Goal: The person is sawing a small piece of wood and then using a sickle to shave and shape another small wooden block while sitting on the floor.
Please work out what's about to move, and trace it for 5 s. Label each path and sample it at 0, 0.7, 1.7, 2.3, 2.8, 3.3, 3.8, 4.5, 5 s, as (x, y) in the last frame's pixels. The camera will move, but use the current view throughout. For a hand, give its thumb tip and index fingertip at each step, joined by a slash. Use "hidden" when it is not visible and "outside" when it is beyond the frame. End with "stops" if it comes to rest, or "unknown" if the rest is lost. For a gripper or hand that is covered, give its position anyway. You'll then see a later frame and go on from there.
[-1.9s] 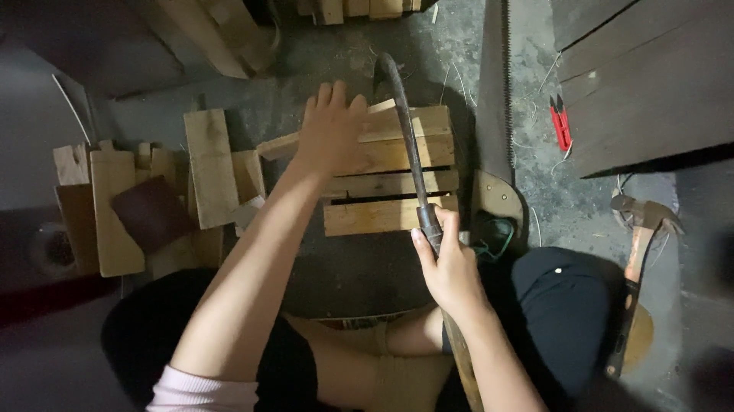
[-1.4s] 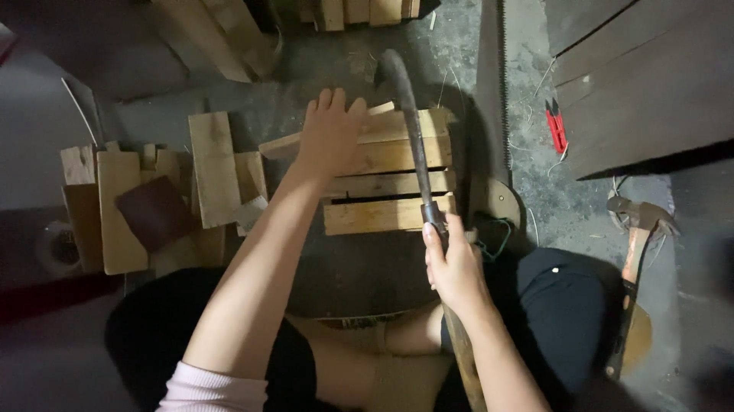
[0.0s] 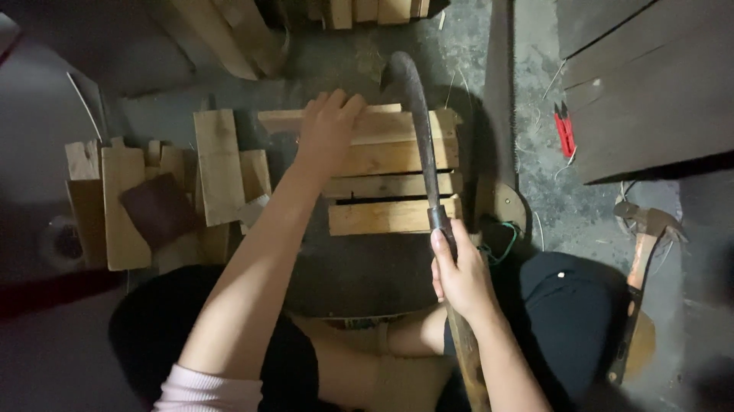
curved sickle with wooden handle: (432, 192) (428, 192) (430, 193) (433, 190) (480, 250) (435, 352) (438, 317) (446, 317) outside
small flat wooden block: (329, 118) (330, 114) (331, 113) (332, 113) (330, 253) outside outside outside outside
left hand: (359, 112)/(357, 111) (371, 123)/(359, 112) (368, 115)/(359, 104) (360, 113)/(358, 95) (336, 267)/(315, 264) (338, 411)/(345, 398) (357, 385)/(366, 374) outside/(344, 391) outside/(372, 408)
right hand: (439, 235)/(429, 238) (430, 236)/(430, 226) (426, 240)/(434, 224) (433, 240)/(441, 229) (496, 344)/(472, 318) outside/(476, 406) (449, 380)/(470, 358) (465, 381)/(449, 353) outside

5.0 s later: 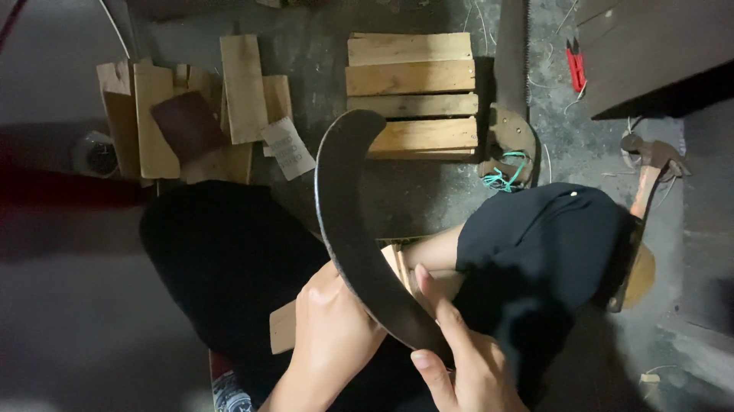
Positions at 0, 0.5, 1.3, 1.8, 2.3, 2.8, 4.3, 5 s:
curved sickle with wooden handle: (396, 309) (383, 324) (372, 305) (363, 312) (353, 312) (448, 177) (446, 102) (438, 109)
small flat wooden block: (339, 303) (334, 303) (318, 311) (329, 322) (329, 316) (350, 281) (348, 38) (351, 34)
left hand: (389, 294)/(377, 279) (378, 295)/(371, 282) (365, 288)/(348, 261) (366, 309)/(361, 305) (362, 304)/(368, 298) (313, 198)/(357, 204) (386, 13)/(376, 11) (389, 35)/(388, 22)
right hand: (418, 351)/(428, 281) (417, 364)/(422, 314) (400, 340)/(402, 286) (395, 344)/(396, 292) (390, 346)/(383, 293) (439, 198)/(473, 147) (455, 149)/(450, 138) (448, 147)/(444, 140)

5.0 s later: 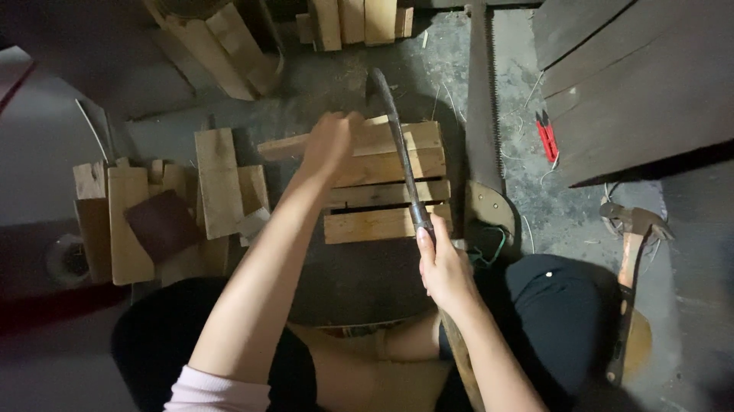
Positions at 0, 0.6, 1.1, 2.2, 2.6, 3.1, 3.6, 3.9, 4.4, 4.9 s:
curved sickle with wooden handle: (413, 192) (410, 190) (461, 245) (392, 300) (392, 300) (392, 300) (392, 300) (396, 277) (455, 255) (441, 197)
small flat wooden block: (323, 137) (319, 139) (323, 235) outside outside (333, 367) (323, 377) (272, 354) (301, 171) (327, 128)
left hand: (358, 137)/(357, 124) (355, 131)/(362, 128) (340, 235)/(336, 215) outside/(352, 403) outside/(365, 401) (352, 378)/(366, 335) (351, 384)/(369, 337) (291, 357)/(296, 307) (328, 159)/(332, 141) (366, 165)/(357, 108)
right hand: (423, 233)/(421, 222) (420, 241)/(424, 228) (487, 313)/(452, 283) outside (387, 408)/(389, 405) (414, 377)/(416, 344) (426, 317)/(413, 334) (403, 314)/(417, 271) (458, 307)/(447, 272) (438, 242)/(438, 231)

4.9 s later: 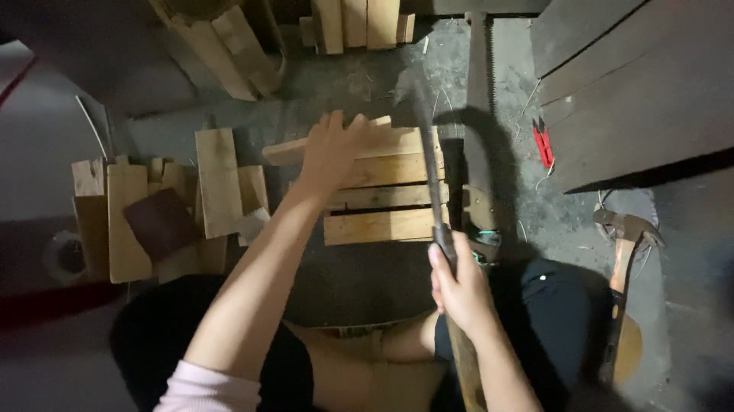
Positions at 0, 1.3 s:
curved sickle with wooden handle: (437, 208) (417, 204)
left hand: (364, 175)/(356, 121) (357, 143)/(367, 128)
right hand: (435, 252)/(434, 241) (417, 241)/(427, 234)

